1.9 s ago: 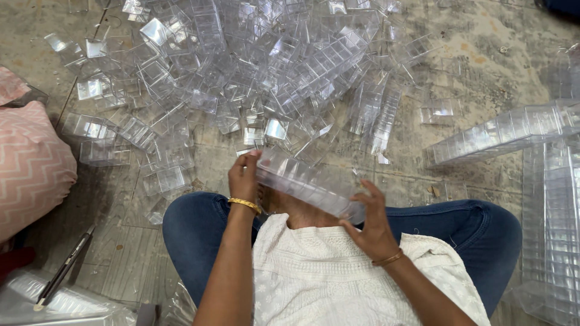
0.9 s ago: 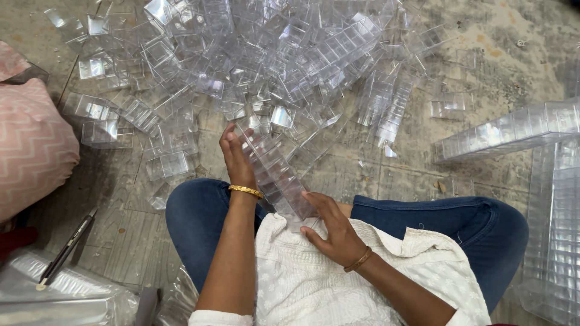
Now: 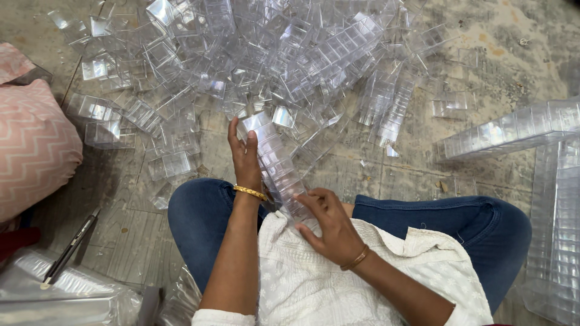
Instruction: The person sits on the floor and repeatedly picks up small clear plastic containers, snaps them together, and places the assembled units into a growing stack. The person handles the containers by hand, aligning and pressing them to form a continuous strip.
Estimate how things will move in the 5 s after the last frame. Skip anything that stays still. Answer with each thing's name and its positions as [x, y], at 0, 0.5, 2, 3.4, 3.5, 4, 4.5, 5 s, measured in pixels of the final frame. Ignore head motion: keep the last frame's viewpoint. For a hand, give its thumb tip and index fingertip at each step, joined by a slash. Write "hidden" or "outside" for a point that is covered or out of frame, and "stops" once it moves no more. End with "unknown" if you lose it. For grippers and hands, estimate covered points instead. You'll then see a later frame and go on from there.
long strip of clear plastic containers: [276, 169] [280, 170] [283, 177] [299, 177] [299, 177] [312, 186] [437, 169] [491, 136]
left hand: [251, 132]/[236, 117] [258, 131]/[243, 114] [255, 137]/[248, 110] [273, 138]/[276, 111] [273, 140]/[274, 110] [281, 143]/[298, 131] [323, 186]/[321, 192] [310, 184]/[314, 187]
right hand: [296, 227]/[297, 195] [289, 206]/[296, 193] [334, 118]/[332, 91] [309, 89]/[293, 85] [316, 107]/[294, 99] [324, 156]/[301, 128] [384, 170]/[396, 157] [395, 152]/[420, 156]

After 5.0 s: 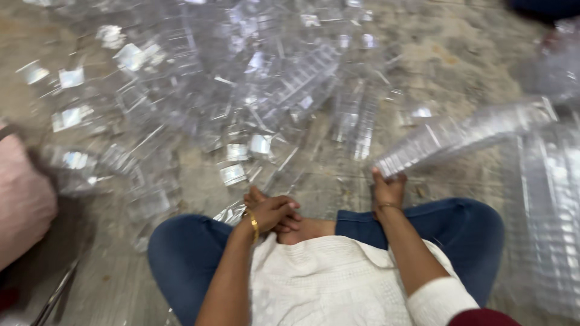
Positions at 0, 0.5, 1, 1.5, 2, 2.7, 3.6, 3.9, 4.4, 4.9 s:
long strip of clear plastic containers: [458, 138] [473, 131] [479, 127] [488, 124] stops
long strip of clear plastic containers: [365, 125] [365, 125] [365, 125] [365, 125] [365, 125] [372, 119] [355, 147] [357, 150] [359, 155] [359, 155]
left hand: [292, 205]/[297, 208] [288, 206]/[295, 208] [289, 204]/[296, 204] [289, 202]/[296, 201] [304, 205]/[305, 209] [387, 107]/[391, 93] [368, 148]/[371, 128] [421, 113]/[431, 94] [422, 111]/[424, 91] [376, 124]/[365, 107]
right hand: [371, 164]/[396, 165] [394, 152]/[415, 161] [395, 150]/[418, 161] [372, 185]/[367, 177] [367, 187]/[365, 179] [361, 174]/[357, 175] [370, 167]/[364, 169] [375, 170]/[367, 172] [378, 165]/[371, 166] [381, 159]/[372, 160]

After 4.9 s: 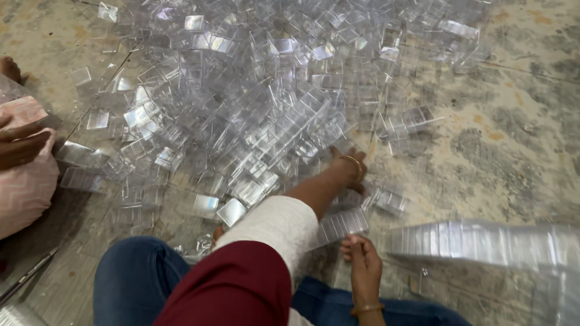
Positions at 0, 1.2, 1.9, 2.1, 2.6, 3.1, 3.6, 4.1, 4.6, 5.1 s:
long strip of clear plastic containers: [333, 228] [333, 228] [319, 237] [322, 240] [315, 269] [261, 294] [252, 295] [220, 285] [225, 282] [231, 269]
small clear plastic container: [389, 200] [397, 204] [381, 212] stops
left hand: [365, 196]/[361, 171] [368, 237]/[400, 204] [324, 244]/[341, 221] [287, 263]/[291, 230] [278, 295]/[277, 253] [201, 265]/[235, 273] [192, 253]/[231, 282] [150, 234]/[199, 221] [168, 229]/[202, 215] [185, 227]/[204, 213]
right hand: [356, 240]/[349, 236] [352, 250]/[354, 243] [352, 252]/[353, 241] [347, 248]/[374, 230] [359, 277]/[379, 249] [316, 315]/[329, 275] [301, 319]/[318, 277] [268, 322]/[279, 298] [254, 325]/[274, 285] [255, 321]/[269, 286]

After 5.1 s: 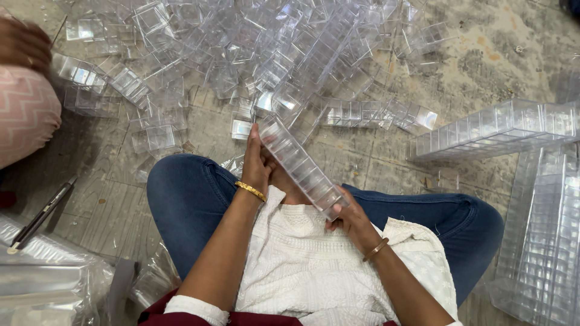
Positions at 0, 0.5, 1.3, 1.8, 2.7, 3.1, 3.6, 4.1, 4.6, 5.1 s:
long strip of clear plastic containers: [301, 168] [286, 178] [287, 188] [288, 186] [293, 195] [294, 198] [294, 200] [288, 187] [288, 192] [291, 194]
small clear plastic container: [417, 118] [417, 118] [417, 118] [417, 118] [417, 118] [417, 118] [417, 118] [417, 118] [396, 112] [377, 110]
left hand: [253, 133]/[258, 126] [252, 131]/[270, 123] [263, 132]/[284, 125] [260, 131]/[283, 125] [283, 137]/[299, 133] [287, 140]/[306, 135] [286, 138]/[306, 132] [264, 131]/[283, 125] [271, 131]/[289, 128] [278, 135]/[294, 132]
right hand: [334, 203]/[328, 184] [300, 240]/[311, 183] [295, 227]/[303, 184] [298, 228]/[298, 197] [307, 212]/[308, 185] [317, 193]/[321, 165] [322, 179]/[323, 162] [383, 111]/[409, 82] [397, 126]/[402, 104] [371, 113]/[392, 97]

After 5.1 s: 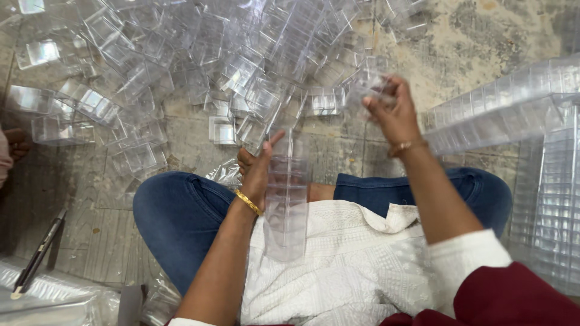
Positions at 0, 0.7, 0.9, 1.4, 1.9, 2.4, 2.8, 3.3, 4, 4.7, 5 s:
small clear plastic container: [367, 92] [353, 146] [356, 147] [358, 154] [340, 170] [345, 202] [204, 141] [226, 127] [229, 125] [229, 128] [230, 131]
left hand: [263, 139]/[281, 131] [280, 152]/[297, 135] [282, 156]/[300, 138] [277, 156]/[255, 139] [320, 182]/[317, 153] [353, 213]/[343, 172] [173, 134]/[187, 117] [201, 123]/[211, 110] [204, 123]/[215, 109] [206, 124]/[220, 109] [201, 123]/[220, 112]
right hand: [360, 99]/[381, 76] [377, 138]/[356, 129] [381, 139]/[355, 129] [381, 152]/[363, 125] [361, 183]/[350, 155] [387, 177]/[384, 152] [496, 198]/[545, 174] [462, 149]/[488, 141] [456, 147]/[474, 139] [511, 200]/[526, 185] [518, 170]/[520, 173]

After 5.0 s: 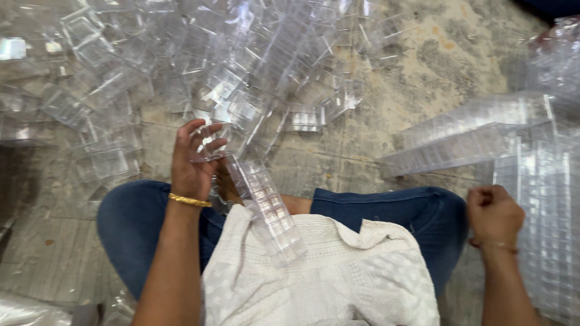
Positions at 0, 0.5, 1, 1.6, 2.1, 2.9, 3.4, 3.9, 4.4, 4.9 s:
small clear plastic container: [210, 141] [214, 140] [219, 137] [222, 150] [222, 153] [238, 165] [296, 198] [309, 204] [319, 212] [240, 196]
small clear plastic container: [345, 98] [345, 95] [356, 117] [335, 157] [343, 184] [350, 200] [336, 199] [349, 189] [325, 206] [240, 195]
small clear plastic container: hidden hidden hidden [312, 169] [322, 178] [322, 178] [322, 178] [322, 178] [322, 178] [318, 167]
left hand: [180, 131]/[201, 122] [192, 130]/[202, 118] [189, 122]/[210, 113] [200, 132]/[218, 124] [199, 138]/[217, 129] [223, 147]/[237, 140] [304, 197]/[297, 183] [331, 230]/[316, 169] [338, 237]/[340, 194] [219, 182]/[232, 169]
right hand: [475, 191]/[477, 194] [349, 100]/[346, 62] [356, 132]/[367, 101] [343, 170]/[352, 145] [343, 192]/[347, 173] [348, 201]/[350, 181] [338, 197]/[348, 173] [367, 179]/[359, 175] [333, 208]/[331, 202] [328, 174]/[321, 145]

